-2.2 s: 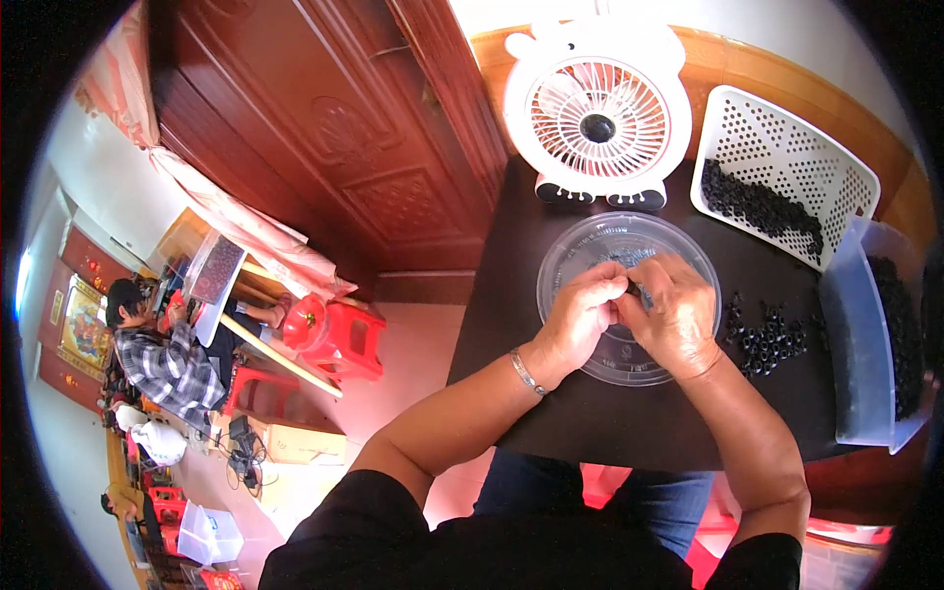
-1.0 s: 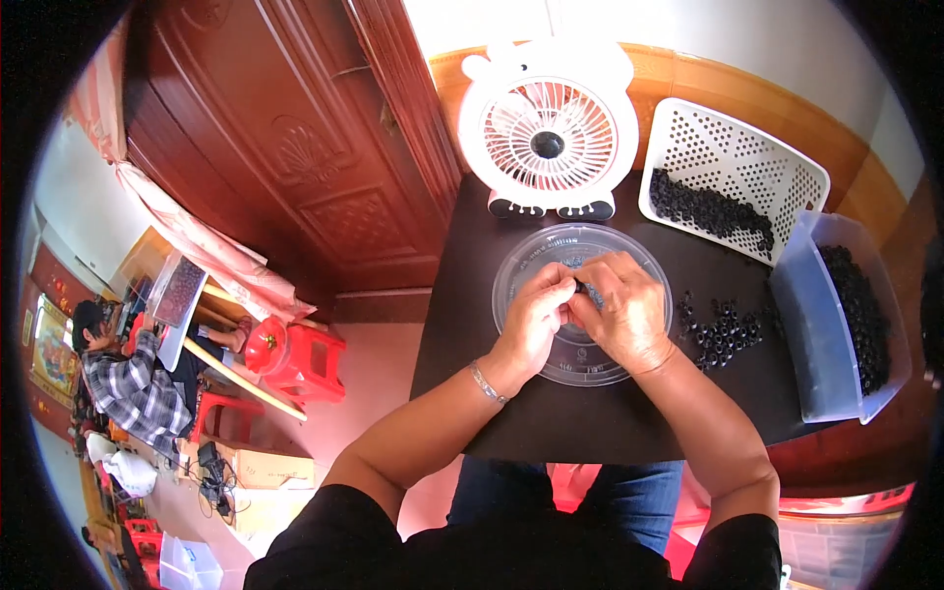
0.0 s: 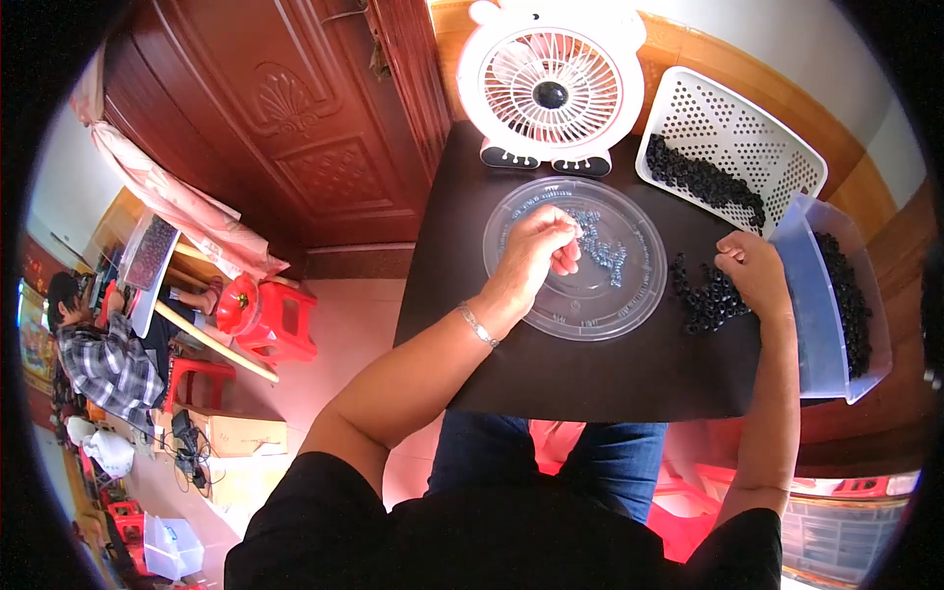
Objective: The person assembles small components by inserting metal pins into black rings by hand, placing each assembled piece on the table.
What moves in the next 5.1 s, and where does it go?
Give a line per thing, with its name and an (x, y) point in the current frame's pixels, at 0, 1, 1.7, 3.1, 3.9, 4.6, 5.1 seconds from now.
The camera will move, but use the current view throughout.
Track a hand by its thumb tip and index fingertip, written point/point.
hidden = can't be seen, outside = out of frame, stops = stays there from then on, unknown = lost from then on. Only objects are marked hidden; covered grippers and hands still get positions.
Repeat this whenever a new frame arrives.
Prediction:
small black ring: hidden (599, 237) (581, 238) (533, 203) (530, 201) (527, 200) (559, 219)
left hand: (570, 225)/(576, 236) (580, 233)/(588, 242) (568, 231)/(585, 240) (526, 201)/(535, 206) unknown
right hand: (728, 253)/(729, 243) (606, 250)/(605, 219) (588, 258)/(590, 224) (614, 265)/(613, 255) (577, 269)/(577, 263) (588, 269)/(590, 260) (597, 249)/(601, 244)

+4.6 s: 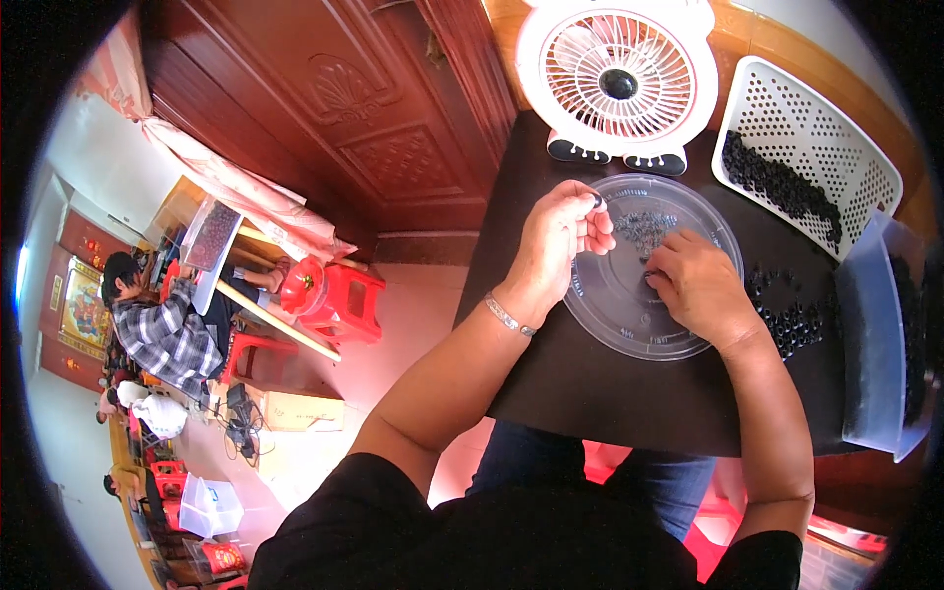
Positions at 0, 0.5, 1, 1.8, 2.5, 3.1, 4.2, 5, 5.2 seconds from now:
small black ring: (596, 201) (631, 224) (659, 263) (668, 277) (667, 281) (666, 281) (665, 278) (646, 250) (655, 255)
left hand: (588, 198)/(597, 206) (620, 223)/(629, 228) (660, 270)/(654, 267) (661, 283)/(668, 275) (662, 283)/(668, 277) (662, 285)/(665, 281) (660, 282)/(659, 279) (637, 244)/(646, 257) (648, 249)/(651, 260)
right hand: (659, 280)/(662, 270) (670, 259)/(674, 253) (668, 248)/(664, 261) (667, 246)/(664, 272) (666, 250)/(664, 274) (667, 249)/(662, 277) (664, 253)/(663, 279) (660, 259)/(666, 268) (669, 234)/(668, 270)

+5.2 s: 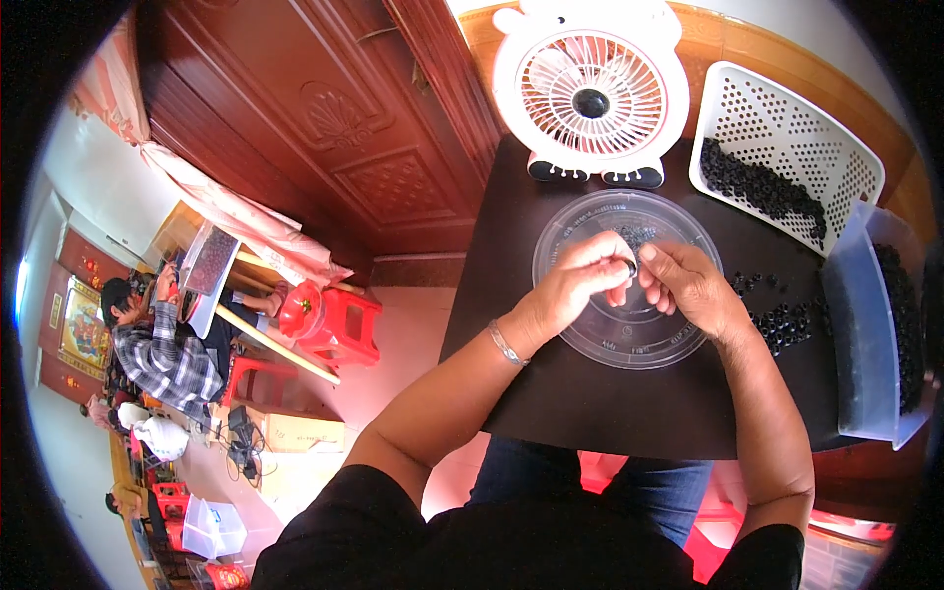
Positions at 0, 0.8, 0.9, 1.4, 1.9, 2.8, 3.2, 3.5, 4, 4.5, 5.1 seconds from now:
small black ring: (631, 268) (631, 269) (628, 266) (625, 261) (629, 266) (637, 285) (613, 252) (624, 261) (631, 266) (639, 268) (636, 273)
left hand: (623, 263)/(628, 273) (623, 263)/(629, 278) (620, 261)/(626, 274) (620, 262)/(623, 262) (629, 277)/(628, 276) (629, 275)/(639, 282) (601, 252)/(616, 252) (612, 260)/(623, 265) (622, 263)/(632, 271) (635, 269)/(640, 277) (638, 275)/(634, 283)
right hand: (644, 246)/(647, 281) (638, 267)/(638, 287) (637, 269)/(638, 287) (651, 254)/(651, 279) (647, 256)/(648, 272) (640, 268)/(653, 286) (753, 232)/(755, 230) (766, 279)/(762, 263) (751, 258)/(754, 249) (659, 258)/(654, 253) (651, 272)/(646, 267)

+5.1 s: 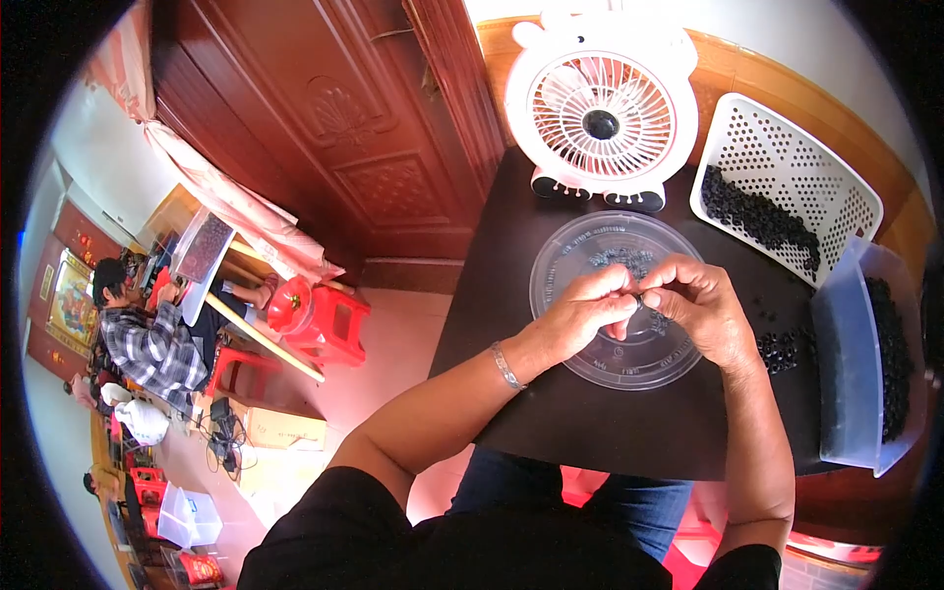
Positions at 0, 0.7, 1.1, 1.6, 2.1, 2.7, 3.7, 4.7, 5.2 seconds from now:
left hand: (634, 299)/(630, 306) (623, 287)/(627, 293) (624, 289)/(627, 294) (628, 295)/(630, 302) (622, 288)/(624, 295) (628, 289)/(631, 294) (625, 289)/(624, 297) (616, 250)/(614, 247) (614, 246)/(609, 248)
right hand: (648, 298)/(644, 292) (636, 304)/(640, 282) (619, 311)/(638, 280) (628, 307)/(645, 294) (625, 307)/(640, 288) (854, 245)/(864, 241) (787, 306)/(795, 297) (762, 364)/(777, 347) (762, 363)/(776, 349)

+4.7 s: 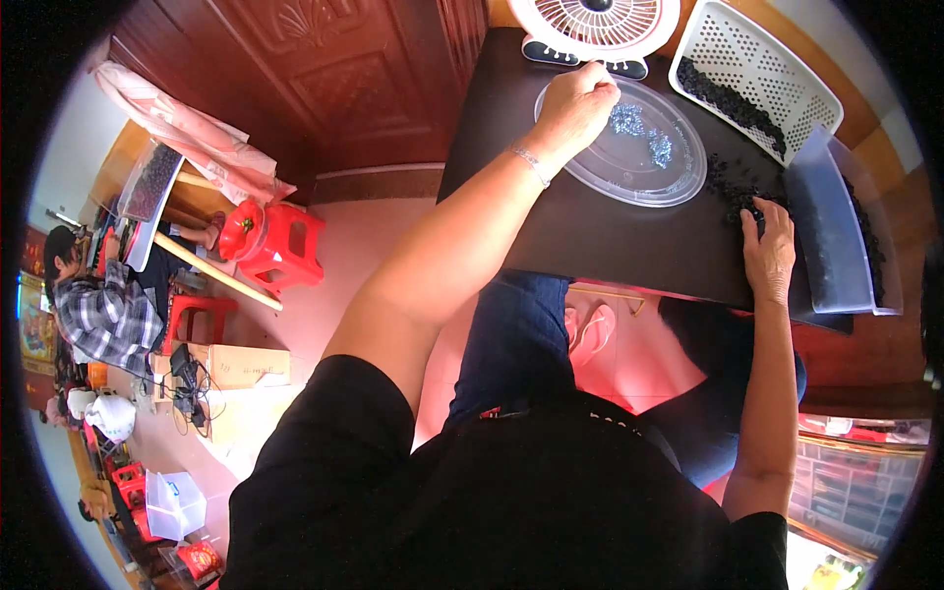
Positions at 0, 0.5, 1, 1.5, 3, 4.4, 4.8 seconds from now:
left hand: (614, 92)/(610, 93) (612, 89)/(606, 94) (602, 84)/(600, 86) (599, 82)/(599, 90) (592, 94)/(590, 103) (599, 94)/(596, 102) (664, 114)/(658, 123)
right hand: (750, 212)/(761, 200) (750, 211)/(760, 201) (748, 209)/(757, 200) (746, 211)/(754, 201) (767, 201)/(785, 195) (771, 199)/(771, 188) (744, 178)/(745, 171)

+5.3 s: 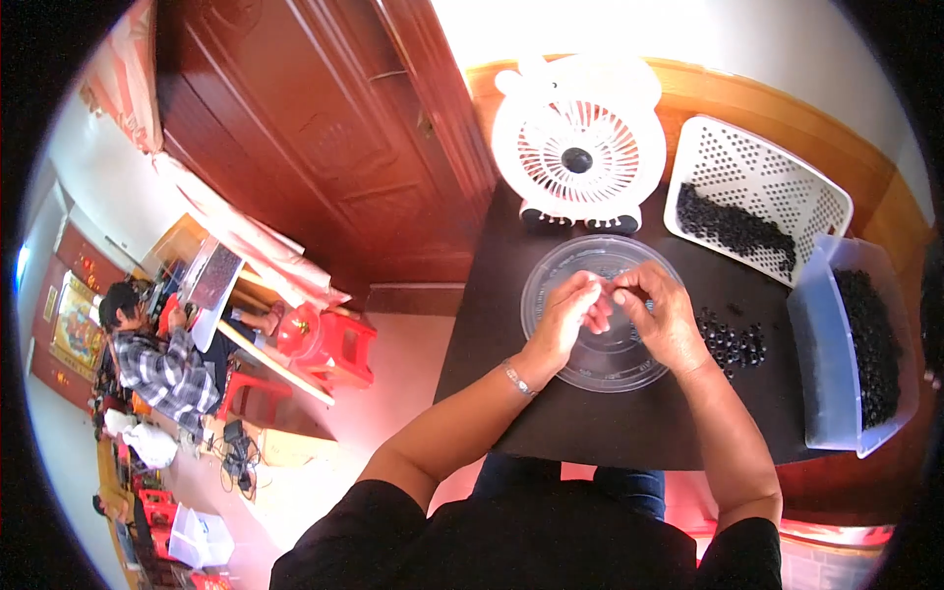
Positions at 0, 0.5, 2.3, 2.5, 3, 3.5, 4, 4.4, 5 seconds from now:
small black ring: (612, 288) (614, 311) (618, 307) (633, 323) (633, 329) (634, 329) (632, 326) (630, 324) (634, 332)
small metal pin: hidden hidden (641, 299) (638, 319) hidden hidden hidden hidden hidden
left hand: (594, 285)/(607, 294) (609, 306)/(614, 311) (609, 304)/(612, 305) (625, 333)/(628, 323) (628, 333)/(632, 326) (623, 333)/(633, 325) (624, 331)/(630, 322) (625, 332)/(625, 322) (627, 338)/(632, 329)
right hand: (622, 294)/(626, 284) (611, 324)/(622, 303) (646, 306)/(644, 302) (639, 306)/(637, 306) (632, 309)/(635, 329) (633, 305)/(634, 325) (633, 302)/(636, 320) (632, 307)/(634, 321) (634, 297)/(639, 322)

